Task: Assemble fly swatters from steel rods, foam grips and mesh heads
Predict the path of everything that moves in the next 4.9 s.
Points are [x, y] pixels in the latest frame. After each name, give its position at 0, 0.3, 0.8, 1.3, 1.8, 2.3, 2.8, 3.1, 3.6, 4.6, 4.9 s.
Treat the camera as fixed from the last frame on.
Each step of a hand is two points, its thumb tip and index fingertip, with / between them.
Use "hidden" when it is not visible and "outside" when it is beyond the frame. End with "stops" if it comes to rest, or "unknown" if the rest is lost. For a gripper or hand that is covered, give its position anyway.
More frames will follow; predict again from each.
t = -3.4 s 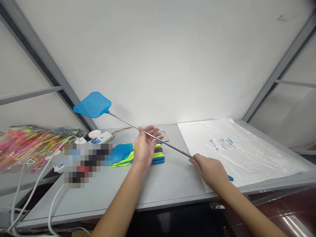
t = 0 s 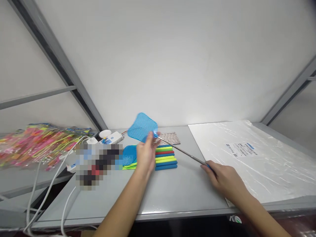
blue telescopic fly swatter: [178, 149] [182, 148] [200, 141] [197, 146] [201, 155] stops
telescopic steel rod: hidden hidden [162, 134] [162, 134] [162, 134] [160, 134] [163, 120] [185, 133] [201, 148] [186, 157] [183, 158]
blue foam grip: [166, 167] [166, 167] [166, 167] [166, 167] [166, 167] [165, 167] [167, 172] [168, 176] [175, 175] [179, 178] [178, 175]
left hand: [153, 132]/[154, 134] [173, 140]/[175, 141] [179, 145]/[181, 144] [190, 164]/[194, 167] [160, 170]/[163, 172] [159, 170]/[158, 171] [159, 179]/[161, 178] [160, 182]/[160, 180] [179, 176]/[180, 175] [180, 178]/[185, 184] [179, 176]/[183, 181]
right hand: [204, 167]/[209, 173] [190, 156]/[197, 163] [203, 150]/[203, 151] [200, 152]/[198, 151] [169, 133]/[171, 136] [161, 134]/[162, 135] [166, 124]/[167, 122] [182, 140]/[183, 137] [192, 147]/[193, 146] [176, 162]/[171, 156] [186, 138]/[178, 146]

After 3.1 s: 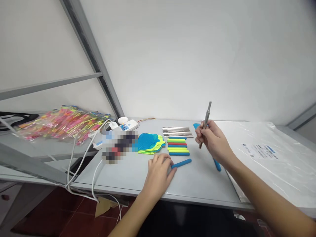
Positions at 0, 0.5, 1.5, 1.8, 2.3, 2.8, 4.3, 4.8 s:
telescopic steel rod: [205, 124] [223, 139] [205, 147] [202, 146] [189, 144] [155, 147] [176, 153] [204, 162]
blue foam grip: [181, 163] [197, 168] [198, 168] [197, 165] [172, 161] hidden hidden hidden
blue mesh swatter head: [147, 141] [147, 141] [147, 141] [147, 141] [147, 141] [147, 141] [193, 122] [234, 131]
left hand: [173, 167]/[173, 166] [194, 164]/[194, 163] [195, 165]/[199, 172] [194, 164]/[197, 169] [181, 159]/[183, 165] [154, 158]/[158, 160] [172, 160]/[177, 169] [202, 168]/[204, 178]
right hand: [201, 131]/[202, 127] [213, 137]/[214, 136] [194, 150]/[189, 144] [209, 128]/[201, 134] [205, 116]/[195, 134] [156, 128]/[146, 132] [196, 117]/[195, 119] [242, 129]/[234, 126]

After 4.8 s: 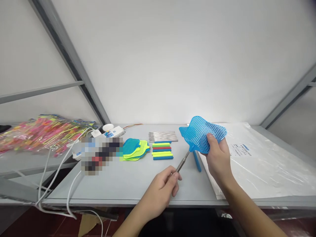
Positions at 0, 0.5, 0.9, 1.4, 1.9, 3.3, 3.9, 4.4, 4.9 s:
telescopic steel rod: [180, 166] [196, 154] [198, 152] [178, 144] [180, 151] stops
blue foam grip: hidden [186, 164] [188, 160] [170, 152] hidden hidden hidden hidden hidden
blue mesh swatter head: [205, 134] [220, 132] [221, 132] [207, 122] [195, 131] stops
left hand: [177, 172]/[180, 182] [197, 159]/[196, 165] [197, 157]/[198, 158] [179, 148]/[177, 152] [179, 154]/[179, 159] [179, 153]/[181, 161] stops
right hand: [209, 133]/[206, 130] [226, 130]/[222, 129] [225, 132]/[223, 128] [210, 120]/[208, 122] [198, 127]/[199, 135] [199, 130]/[200, 138] stops

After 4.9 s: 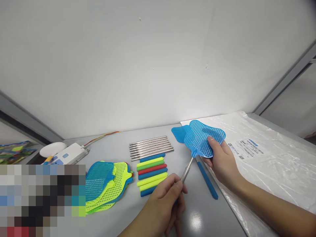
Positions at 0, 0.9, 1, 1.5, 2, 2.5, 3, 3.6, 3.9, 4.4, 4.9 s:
telescopic steel rod: [185, 175] [184, 169] [187, 174] [186, 183] [184, 184] [184, 188] [184, 183] [186, 183] [187, 180] [186, 176] [192, 174]
blue foam grip: hidden [162, 194] [169, 208] outside outside outside hidden hidden hidden outside outside
blue mesh swatter head: [203, 138] [211, 132] [211, 132] [197, 143] [195, 144] [196, 147] [195, 147] [198, 150] [200, 149] [201, 141] [214, 133]
left hand: [183, 181]/[186, 192] [196, 160]/[198, 170] [196, 162]/[200, 171] [187, 181]/[194, 192] [184, 178]/[191, 193] [185, 180]/[192, 194] [185, 178]/[189, 190] [187, 181]/[194, 190] [189, 179]/[195, 185] [185, 176]/[194, 181] [188, 179]/[194, 188]
right hand: [209, 137]/[210, 148] [216, 131]/[222, 142] [215, 131]/[219, 141] [202, 140]/[204, 151] [201, 140]/[203, 153] [199, 145]/[202, 153] [194, 151]/[200, 165] [189, 166]/[207, 183] [188, 165]/[204, 184] [191, 153]/[203, 162] [189, 159]/[190, 169]

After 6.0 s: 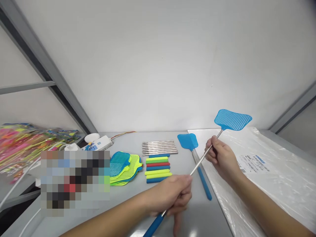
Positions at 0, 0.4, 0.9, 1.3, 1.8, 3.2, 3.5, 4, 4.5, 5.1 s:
telescopic steel rod: [195, 169] [192, 167] [191, 163] [194, 160] [208, 149] [208, 147] [215, 156] [204, 143] [195, 156] [188, 153]
blue foam grip: [154, 226] [139, 220] [137, 212] [140, 208] [138, 202] hidden hidden hidden hidden hidden
blue mesh swatter head: [232, 120] [235, 121] [231, 116] [237, 111] [262, 98] hidden [269, 136] [259, 118] [249, 133] [235, 129]
left hand: [191, 176]/[186, 193] [181, 182]/[173, 197] [178, 180]/[168, 193] [177, 179]/[169, 194] [176, 179]/[165, 193] [146, 165]/[139, 173] [166, 173]/[162, 185] [154, 163]/[150, 175] [162, 168]/[158, 180] [160, 165]/[157, 178]
right hand: [213, 137]/[207, 147] [221, 131]/[215, 140] [201, 146]/[197, 155] [203, 145]/[199, 151] [220, 133]/[216, 141] [204, 146]/[202, 149] [184, 167]/[183, 168] [220, 134]/[215, 138] [191, 154]/[187, 159] [220, 134]/[215, 139]

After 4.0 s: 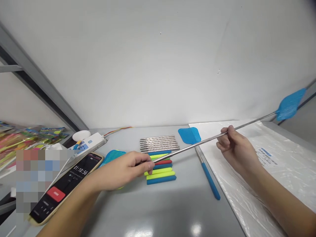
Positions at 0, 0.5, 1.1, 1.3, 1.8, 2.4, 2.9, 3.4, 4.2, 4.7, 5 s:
telescopic steel rod: [212, 138] [203, 153] [194, 150] [193, 150] [183, 162] [180, 161] [191, 166] [216, 148] [211, 156] [212, 155] [207, 159]
blue foam grip: hidden hidden hidden hidden hidden hidden [175, 203] [219, 173] [215, 180] [216, 182] [216, 185]
blue mesh swatter head: [290, 105] [276, 124] [253, 121] [250, 123] [222, 144] [211, 142] [207, 126] [213, 124] [205, 135] stops
left hand: [155, 164]/[150, 176] [164, 169]/[160, 182] [162, 166]/[158, 179] [160, 165]/[157, 178] [173, 170]/[171, 184] [173, 168]/[169, 181] [185, 174]/[193, 191] [187, 187]/[190, 196] [187, 190]/[185, 201] [185, 194]/[183, 200] [183, 195]/[179, 199]
right hand: [229, 127]/[223, 131] [197, 151]/[192, 156] [230, 127]/[224, 133] [226, 128]/[219, 132] [191, 162]/[180, 160] [210, 143]/[216, 155] [184, 172]/[183, 178] [215, 145]/[225, 157] [210, 152]/[216, 167] [208, 152]/[217, 168] [176, 143]/[182, 150]

